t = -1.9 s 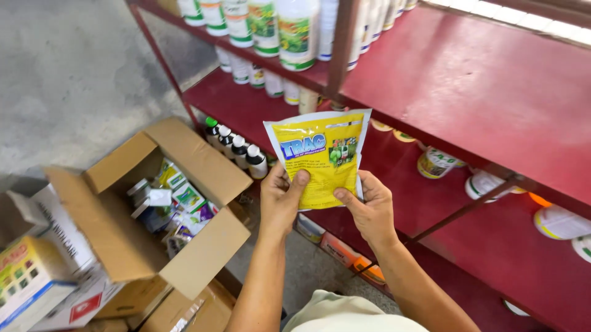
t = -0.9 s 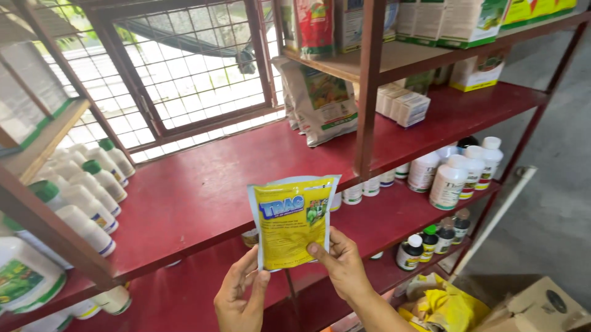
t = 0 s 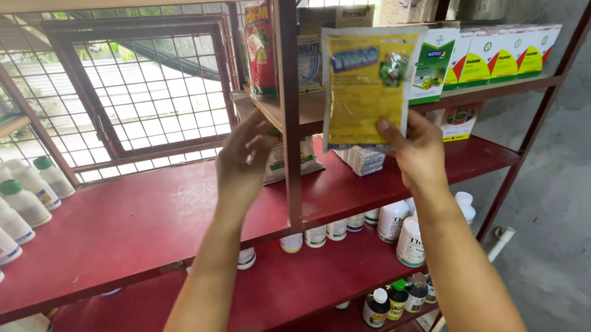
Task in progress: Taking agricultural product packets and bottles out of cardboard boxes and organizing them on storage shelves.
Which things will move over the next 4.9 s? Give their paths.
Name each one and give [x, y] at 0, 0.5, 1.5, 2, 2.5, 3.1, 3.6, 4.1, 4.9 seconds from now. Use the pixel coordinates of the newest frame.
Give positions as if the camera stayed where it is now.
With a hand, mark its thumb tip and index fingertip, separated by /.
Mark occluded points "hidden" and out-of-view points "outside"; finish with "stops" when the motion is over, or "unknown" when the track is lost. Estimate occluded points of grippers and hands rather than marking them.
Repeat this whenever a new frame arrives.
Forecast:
yellow TRAC packet: [369, 88] [336, 51] [319, 54] [320, 66] [322, 80] hidden hidden hidden hidden
left hand: [269, 143]/[260, 110] [285, 86]/[289, 76] [284, 84]/[281, 84] [281, 89]/[279, 87] [300, 177]/[294, 170] [268, 283]/[263, 273] outside outside outside
right hand: [382, 123]/[381, 111] [352, 77]/[349, 65] [339, 90]/[342, 63] [343, 90]/[346, 64] [350, 170]/[355, 153] [283, 289]/[281, 267] outside outside outside

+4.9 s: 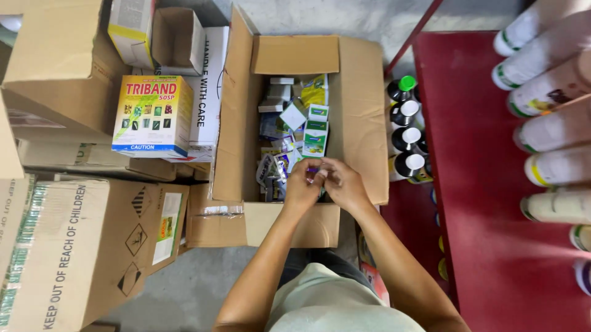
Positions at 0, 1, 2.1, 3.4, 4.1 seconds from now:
blue PROCIN packet: hidden [288, 140] [294, 133] [430, 180] outside
small green and white Nativo box: [293, 117] [311, 123] [314, 110] [314, 110] hidden
left hand: [325, 173]/[321, 164] [290, 147]/[293, 148] [289, 151]/[284, 151] [355, 193]/[367, 178] outside
right hand: [324, 179]/[323, 159] [295, 148]/[300, 133] [321, 143]/[315, 143] [454, 259]/[462, 244] outside

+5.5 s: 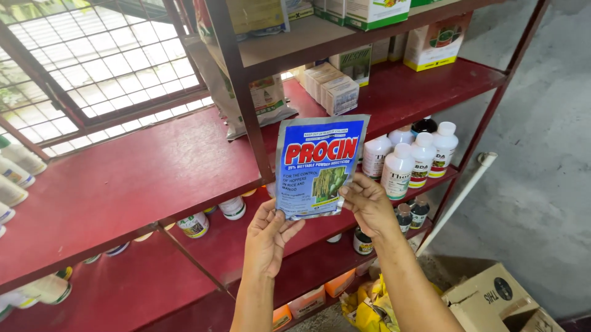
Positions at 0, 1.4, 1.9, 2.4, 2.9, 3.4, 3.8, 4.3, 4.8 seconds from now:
blue PROCIN packet: [319, 168] outside outside outside outside outside [259, 14] [259, 14] hidden
left hand: [282, 212]/[285, 202] [215, 25]/outside [226, 22]/outside [240, 36]/[228, 25] [235, 26]/[222, 27] [235, 33]/[219, 27] [221, 34]/[207, 26] [200, 180]/[171, 169] [112, 330]/outside
right hand: [345, 190]/[344, 177] outside outside outside [278, 8]/outside [268, 28]/outside outside [232, 178]/[238, 146] [146, 304]/[143, 271]

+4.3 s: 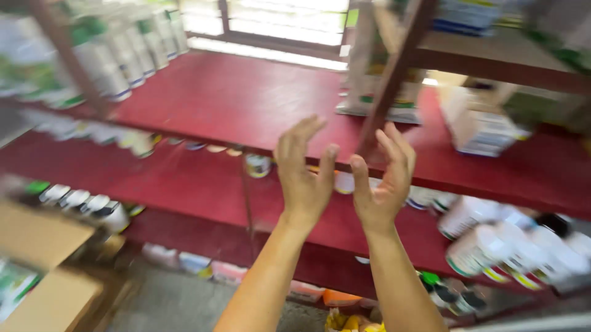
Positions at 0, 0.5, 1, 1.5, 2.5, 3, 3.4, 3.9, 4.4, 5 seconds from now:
left hand: [332, 143]/[317, 120] [206, 214]/[180, 191] [38, 253]/outside outside outside outside outside outside outside outside
right hand: [353, 157]/[379, 134] [231, 211]/[244, 185] [59, 250]/[69, 217] outside outside outside outside outside outside outside

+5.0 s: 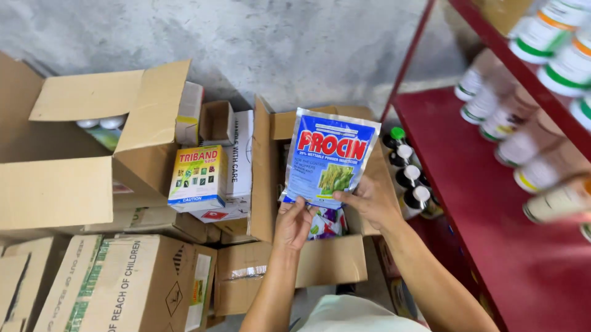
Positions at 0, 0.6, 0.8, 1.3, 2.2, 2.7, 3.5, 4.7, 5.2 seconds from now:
blue PROCIN packet: [328, 159] [322, 236] [354, 269] outside hidden hidden hidden hidden hidden
left hand: [298, 198]/[298, 184] [299, 283]/[300, 260] [319, 308]/[320, 283] outside unknown
right hand: [336, 195]/[334, 178] [332, 311]/[344, 278] outside/[368, 317] outside unknown

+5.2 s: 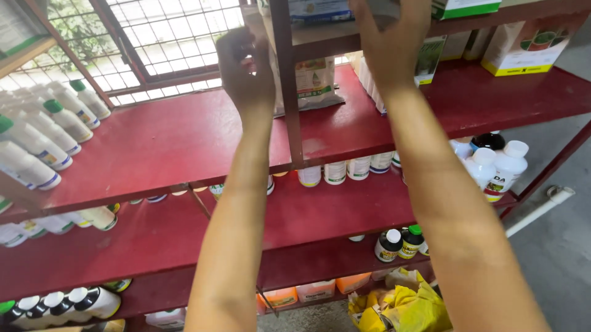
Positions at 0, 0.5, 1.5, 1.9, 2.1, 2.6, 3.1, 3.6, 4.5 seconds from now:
left hand: [264, 40]/[250, 33] [216, 194]/[198, 188] outside outside outside outside outside outside outside

